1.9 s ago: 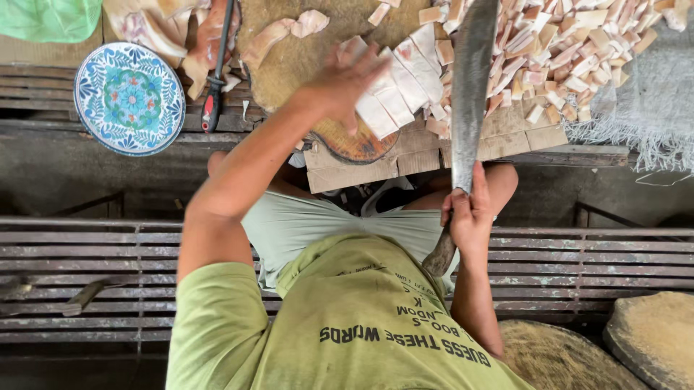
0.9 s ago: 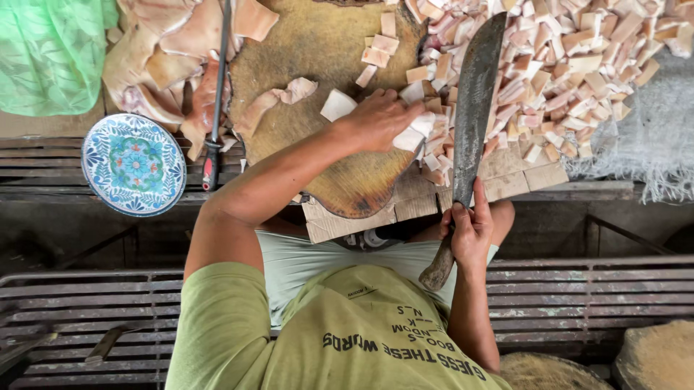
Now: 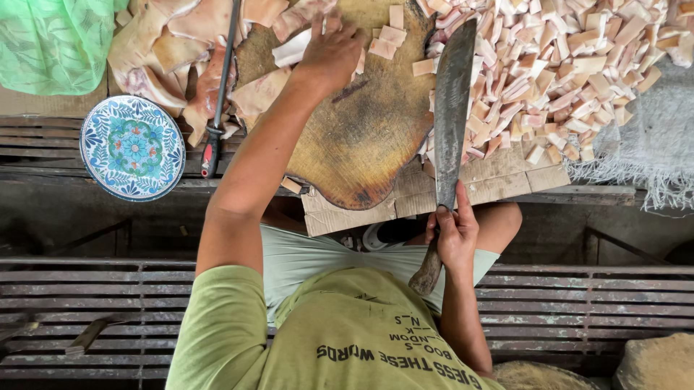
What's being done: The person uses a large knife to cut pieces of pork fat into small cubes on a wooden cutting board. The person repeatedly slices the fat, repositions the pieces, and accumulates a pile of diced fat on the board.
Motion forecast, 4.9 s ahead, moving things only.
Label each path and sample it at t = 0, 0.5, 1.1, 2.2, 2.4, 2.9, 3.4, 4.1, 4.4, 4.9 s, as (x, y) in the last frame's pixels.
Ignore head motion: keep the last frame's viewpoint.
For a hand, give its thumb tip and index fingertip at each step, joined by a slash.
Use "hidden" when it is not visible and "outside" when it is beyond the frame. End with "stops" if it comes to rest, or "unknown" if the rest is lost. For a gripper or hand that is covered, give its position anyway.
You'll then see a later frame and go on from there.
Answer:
large knife: (449, 146) (452, 155) (409, 172) (429, 166) (412, 164) (387, 180) (397, 147) (405, 152) (430, 155) (441, 173)
tapered pork fat piece: hidden (386, 79) (354, 152) (372, 156) (373, 156) (365, 155) hidden hidden hidden hidden
long twisted pork fat strip: hidden hidden hidden hidden hidden hidden hidden (246, 69) (291, 60) (366, 169)
white pork fat strip: (293, 49) (292, 64) stops
left hand: (332, 57)/(364, 30) (380, 91)/(375, 90) (342, 147)/(343, 137) (359, 161)/(352, 150) (360, 163)/(353, 153) (323, 145)/(321, 140) (258, 109)/(234, 85) (243, 73)/(230, 59) (302, 74)/(295, 56) (326, 183)/(330, 173)
right hand: (443, 213)/(461, 182) (446, 220)/(465, 188) (422, 236)/(432, 204) (443, 244)/(455, 215) (423, 248)/(429, 216) (421, 258)/(423, 228) (416, 205)/(420, 175) (420, 212)/(425, 180) (436, 219)/(448, 187) (448, 238)/(458, 207)

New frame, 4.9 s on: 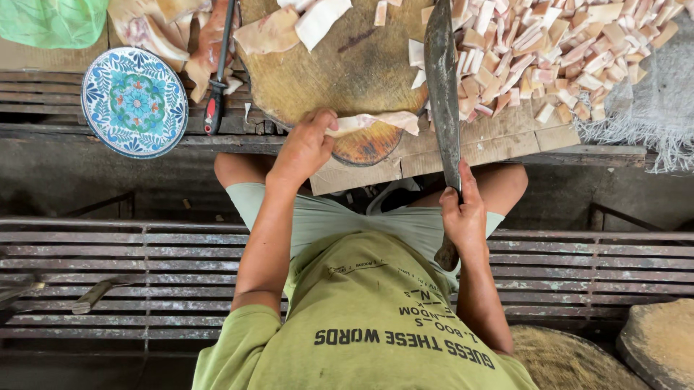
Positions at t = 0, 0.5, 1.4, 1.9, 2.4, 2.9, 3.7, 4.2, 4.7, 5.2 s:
large knife: (446, 125) (472, 115) (417, 112) (395, 126) (378, 119) (404, 108) (382, 118) (376, 126) (386, 135) (476, 101)
long twisted pork fat strip: (369, 121) (361, 129) (348, 127) (348, 130) (352, 122) (356, 120) (357, 123) (356, 119) (381, 109) hidden
left hand: (328, 136)/(331, 124) (326, 158)/(323, 143) (332, 151)/(332, 136) (338, 148)/(337, 134) (338, 145)/(339, 128) (345, 140)/(342, 124) (355, 138)/(347, 127) (357, 145)/(346, 128) (297, 99)/(295, 87) (327, 52)/(315, 31)
right hand: (452, 192)/(463, 160) (456, 203)/(472, 177) (441, 188)/(446, 157) (425, 192)/(426, 159) (417, 188)/(417, 156) (421, 188)/(424, 160) (418, 195)/(419, 163) (411, 196)/(411, 164) (438, 188)/(438, 163) (474, 161)/(490, 130)

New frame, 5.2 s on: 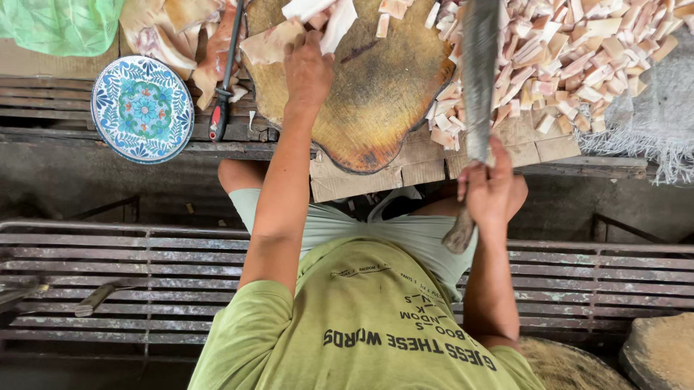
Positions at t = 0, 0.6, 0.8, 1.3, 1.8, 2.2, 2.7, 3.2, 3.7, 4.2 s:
large knife: (478, 108) (413, 108) (365, 104) (369, 131) (409, 96) (443, 101) (409, 100) (387, 103) (378, 115) (370, 123)
white pork fat strip: (337, 26) (321, 119) (311, 115) (293, 118) (358, 120) (361, 121) (359, 124) (358, 124) (354, 127) (352, 131)
white pork fat strip: (307, 8) (307, 8) (307, 8) (321, 73) (359, 20) (360, 28) stops
left hand: (330, 58)/(319, 37) (314, 130)/(311, 110) (302, 122)/(299, 106) (282, 113)/(286, 100) (355, 130)/(347, 106) (355, 145)/(350, 114) (355, 141)/(348, 114) (359, 138)/(350, 116) (346, 146)/(347, 132) (346, 144)/(347, 131)
right hand: (476, 167)/(492, 138) (437, 171)/(440, 143) (411, 160)/(403, 132) (428, 192)/(416, 163) (436, 159)/(436, 128) (450, 176)/(466, 148) (433, 180)/(439, 148) (421, 181)/(421, 147) (414, 188)/(409, 154) (411, 190)/(406, 159)

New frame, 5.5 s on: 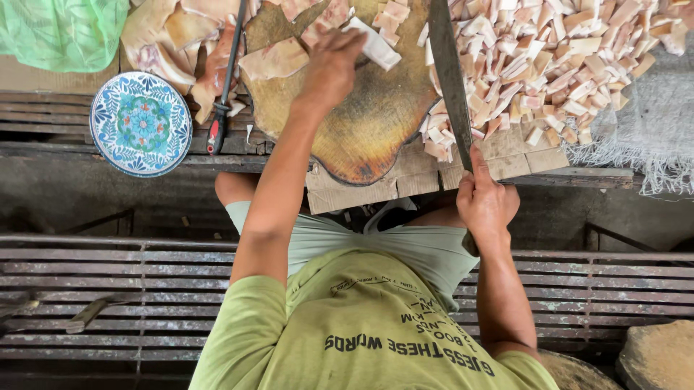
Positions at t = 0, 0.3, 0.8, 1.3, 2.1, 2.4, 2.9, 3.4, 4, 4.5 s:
large knife: (454, 103) (441, 111) (502, 108) (457, 112) (375, 127) (431, 118) (414, 113) (386, 132) (436, 91) (441, 94)
white pork fat strip: (374, 46) (383, 64) (381, 130) (376, 133) (368, 143) (367, 143) (362, 144) (358, 149) hidden hidden
wide pork skin slab: (273, 61) (273, 61) (273, 61) (273, 61) (273, 61) (273, 61) (273, 61) (273, 61) (284, 51) (339, 99)
left hand: (342, 57)/(361, 35) (373, 81)/(373, 52) (372, 148)/(370, 119) (371, 149)/(364, 128) (352, 157)/(360, 144) (355, 156)/(359, 146) (356, 156)/(355, 147) (349, 159)/(357, 147) (295, 73)/(268, 37) (334, 108)/(335, 101)
right hand: (471, 174)/(473, 145) (454, 178)/(462, 148) (481, 190)/(507, 173) (461, 197)/(476, 169) (420, 202)/(414, 169) (445, 197)/(456, 168) (437, 203)/(445, 173) (420, 202)/(422, 171) (461, 161)/(463, 133) (458, 161)/(463, 129)

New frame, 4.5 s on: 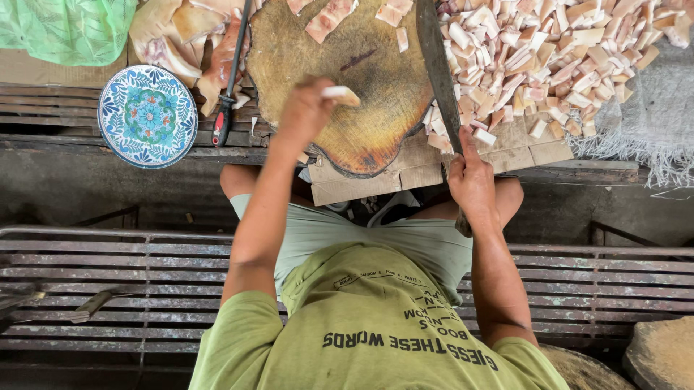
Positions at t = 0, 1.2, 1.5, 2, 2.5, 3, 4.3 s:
large knife: (442, 89) (468, 98) (393, 110) (380, 118) (366, 125) (359, 126) (434, 78)
wide pork skin slab: (339, 95) (370, 127) (366, 129) (363, 133) (359, 142) (356, 143) hidden
left hand: (334, 104)/(335, 97) (371, 153)/(357, 123) (362, 153)/(353, 129) (360, 151)/(353, 130) (355, 161)/(349, 140) (359, 160)/(349, 142) (326, 51)/(308, 25)
right hand: (459, 157)/(465, 124) (459, 189)/(473, 165) (428, 188)/(428, 156) (420, 195)/(417, 160) (411, 197)/(407, 161) (409, 202)/(402, 170) (464, 162)/(464, 130)

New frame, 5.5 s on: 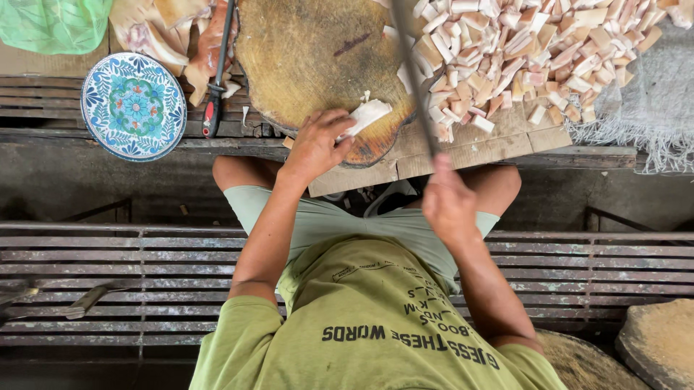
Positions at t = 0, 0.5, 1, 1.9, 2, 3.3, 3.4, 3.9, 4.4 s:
large knife: (416, 92) (418, 91) (421, 93) (398, 98) (395, 100) (458, 69) (449, 73) (454, 100) (399, 110)
pink pork skin strip: (363, 118) (353, 123) (348, 127) (334, 135) (336, 135) hidden hidden hidden hidden
pink pork skin strip: hidden hidden hidden hidden hidden outside outside (372, 107) (361, 118)
left hand: (349, 140)/(352, 123) (339, 146)/(335, 134) (339, 147)/(337, 137) (342, 152)/(327, 135) (342, 154)/(325, 136) outside outside (346, 131)/(358, 112) (347, 136)/(344, 118)
right hand: (434, 178)/(444, 149) (431, 184)/(437, 155) (429, 188)/(441, 161) (420, 195)/(428, 166) (417, 198)/(425, 171) (470, 133)/(478, 97) (461, 140)/(469, 106) (459, 177)/(474, 143) (435, 185)/(436, 152)

